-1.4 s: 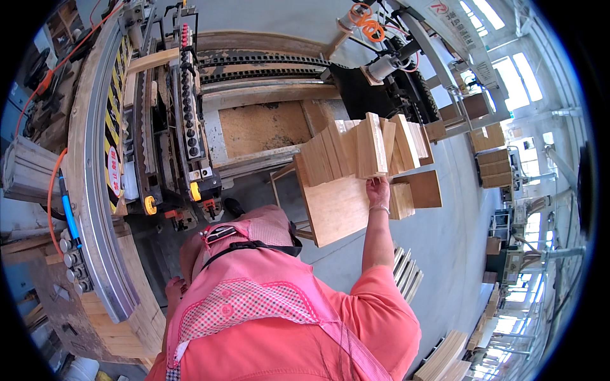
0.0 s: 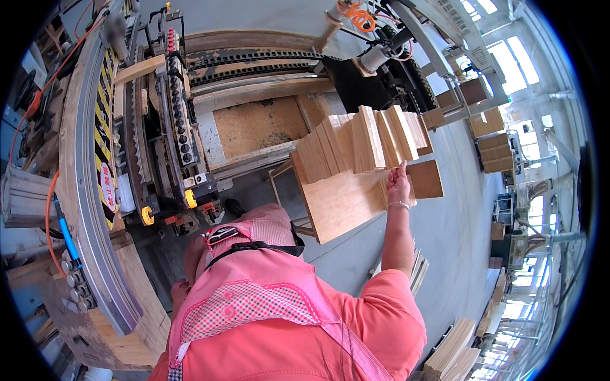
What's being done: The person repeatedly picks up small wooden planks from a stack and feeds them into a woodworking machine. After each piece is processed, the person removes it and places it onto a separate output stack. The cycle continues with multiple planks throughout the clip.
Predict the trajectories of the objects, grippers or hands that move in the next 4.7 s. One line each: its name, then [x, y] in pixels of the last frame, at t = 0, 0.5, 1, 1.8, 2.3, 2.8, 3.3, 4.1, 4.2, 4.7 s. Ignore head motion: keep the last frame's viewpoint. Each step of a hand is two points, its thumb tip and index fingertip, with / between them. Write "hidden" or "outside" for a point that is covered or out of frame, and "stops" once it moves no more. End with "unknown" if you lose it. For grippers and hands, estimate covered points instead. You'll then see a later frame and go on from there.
small wooden plank: [385, 139] [385, 139] [385, 139] [385, 139] [384, 138] [397, 139] [398, 141] [389, 141] [389, 141] [391, 135]
left hand: [187, 283]/[185, 279] [184, 282]/[183, 277] [186, 208]/[186, 209] [360, 90]/[355, 94] [374, 105]/[363, 113] [381, 116]/[383, 109] [380, 117]/[382, 106] [373, 121]/[379, 105] [374, 121]/[378, 109] [376, 113]/[377, 108]
right hand: [406, 161]/[398, 169] [386, 175]/[381, 175] [362, 175]/[357, 173] [365, 173]/[361, 173] [370, 177]/[366, 175] [384, 180]/[378, 178] [409, 177]/[403, 175] [385, 185]/[387, 183] [384, 179]/[386, 178] [410, 166]/[412, 168]

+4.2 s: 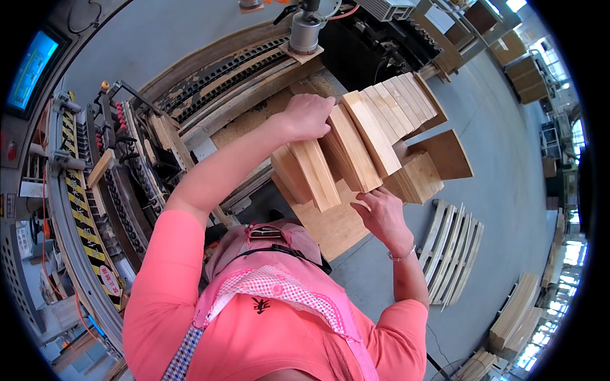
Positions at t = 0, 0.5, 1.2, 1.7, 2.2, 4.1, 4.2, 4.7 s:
small wooden plank with drilled holes: [101, 168] [101, 168] [101, 168] [101, 168] [101, 168] [159, 248] stops
small wooden plank: [315, 170] [315, 170] [315, 170] [311, 166] [218, 140] [106, 164] stops
left hand: [326, 126]/[329, 103] [318, 119]/[318, 110] [347, 172]/[343, 170] [257, 231]/[259, 218] [196, 257]/[195, 247] [147, 246]/[151, 240] stops
right hand: [357, 205]/[361, 202] [384, 187]/[392, 184] [368, 109]/[367, 119] [315, 174]/[342, 161] [236, 151]/[250, 136] [115, 162]/[113, 152] [116, 166]/[114, 156] [112, 168]/[112, 156]

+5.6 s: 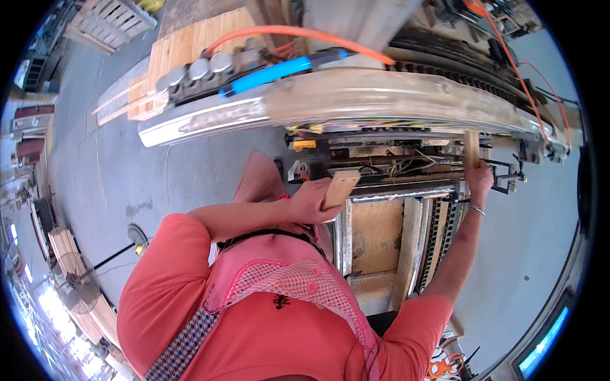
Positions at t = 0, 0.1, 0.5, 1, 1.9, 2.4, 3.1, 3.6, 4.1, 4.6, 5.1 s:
small wooden plank with drilled holes: [339, 190] [347, 193] [360, 191] [361, 184] [333, 186] [333, 186] [333, 186] [333, 186] [334, 186] [337, 189] [339, 190]
small wooden plank: [472, 154] [472, 153] [475, 152] [474, 145] [468, 143] stops

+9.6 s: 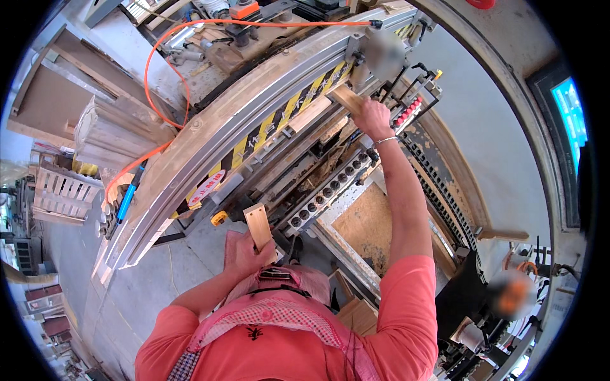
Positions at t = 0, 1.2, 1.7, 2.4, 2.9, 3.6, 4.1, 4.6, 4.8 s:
small wooden plank with drilled holes: [260, 231] [182, 268] [115, 225] [123, 216] hidden hidden hidden hidden hidden
small wooden plank: [351, 102] [359, 102] [355, 114] stops
left hand: [271, 244]/[268, 231] [192, 273]/[187, 268] [111, 227]/[116, 226] [120, 217]/[126, 215] [184, 261]/[187, 262] [248, 222]/[242, 211] stops
right hand: [361, 114]/[366, 107] [362, 109]/[372, 100] [355, 185]/[363, 174] [322, 300]/[323, 296] [266, 326]/[270, 323] [243, 332]/[248, 331] stops

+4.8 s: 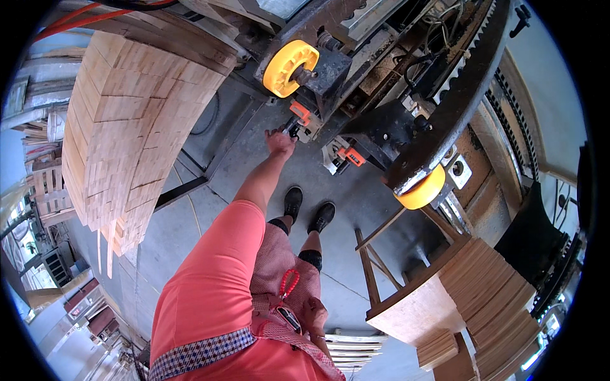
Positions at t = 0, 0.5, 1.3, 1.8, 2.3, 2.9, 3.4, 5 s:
small wooden plank: hidden hidden hidden hidden hidden [478, 23] [468, 91] [483, 79]
small wooden plank: hidden [508, 351] hidden hidden hidden hidden outside outside
left hand: [295, 141]/[285, 130] [285, 180]/[276, 160] [255, 190]/[256, 173] [385, 162]/[395, 137] [490, 61]/[478, 38] [494, 43]/[481, 18] [452, 102]/[452, 94] [462, 91]/[462, 94]
right hand: [305, 302]/[310, 300] [385, 329]/[393, 327] unknown

